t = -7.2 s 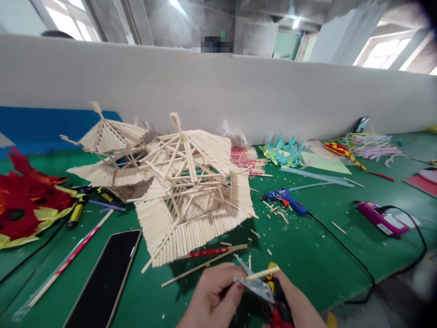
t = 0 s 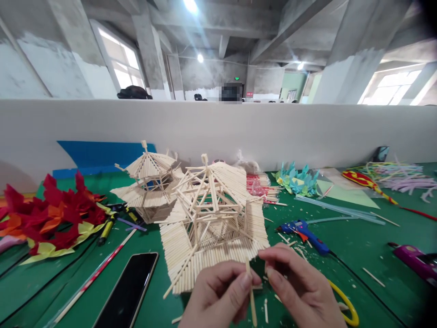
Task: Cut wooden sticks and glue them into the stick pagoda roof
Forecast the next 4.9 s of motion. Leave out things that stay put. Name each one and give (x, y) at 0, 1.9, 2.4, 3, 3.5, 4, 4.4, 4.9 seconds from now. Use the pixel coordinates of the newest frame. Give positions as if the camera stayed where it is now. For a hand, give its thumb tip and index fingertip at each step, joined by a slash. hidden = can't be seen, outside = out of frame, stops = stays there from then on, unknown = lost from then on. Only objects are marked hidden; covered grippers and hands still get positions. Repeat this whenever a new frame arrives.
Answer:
short wooden stick: (251, 293) hidden hidden (186, 218) (189, 217) stops
blue hot glue gun: (302, 232) (326, 207) (303, 196) (265, 185) (260, 183) stops
right hand: (268, 277)/(260, 262) (328, 216)/(320, 214) (299, 213)/(300, 222) (262, 201)/(254, 192) (257, 198)/(250, 189) (258, 199)/(251, 192) stops

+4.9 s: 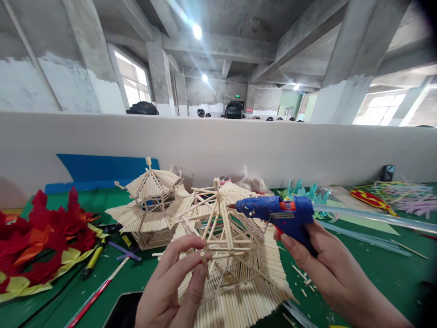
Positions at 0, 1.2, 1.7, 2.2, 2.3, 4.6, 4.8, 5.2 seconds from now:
short wooden stick: (203, 256) (203, 256) (203, 256) (203, 257) (203, 257) hidden (265, 311) (249, 288)
blue hot glue gun: (284, 214) (294, 229) (298, 237) (305, 246) (305, 248) (358, 288) stops
right hand: (287, 237)/(274, 226) (295, 256)/(276, 231) (301, 263)/(280, 242) (307, 274)/(286, 244) (309, 275)/(287, 250) (307, 324)/(301, 327) (276, 325)/outside (255, 312)/(253, 323)

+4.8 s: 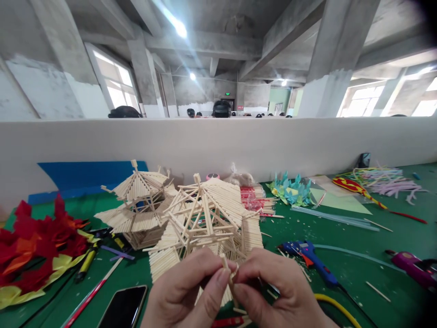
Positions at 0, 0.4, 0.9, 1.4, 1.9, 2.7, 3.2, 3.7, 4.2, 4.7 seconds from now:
short wooden stick: (229, 278) (218, 263) (208, 228) (207, 216) stops
right hand: (237, 286)/(235, 294) (220, 278)/(219, 287) (233, 234)/(234, 243) (220, 218)/(226, 223) (219, 215)/(225, 221) (218, 217)/(223, 223) (217, 217)/(221, 225) (218, 218)/(220, 227) (212, 209)/(202, 201) (212, 210)/(203, 204)

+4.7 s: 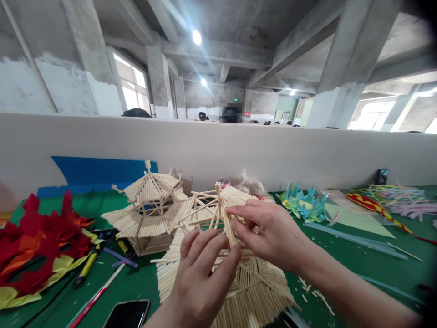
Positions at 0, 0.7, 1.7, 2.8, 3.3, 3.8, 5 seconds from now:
left hand: (230, 253)/(240, 255) (228, 254)/(239, 253) (227, 252)/(238, 248) (216, 256)/(224, 241) (167, 293)/(174, 299) outside outside
right hand: (236, 224)/(225, 215) (242, 214)/(233, 211) (268, 213)/(272, 220) (361, 228)/(362, 255) unknown

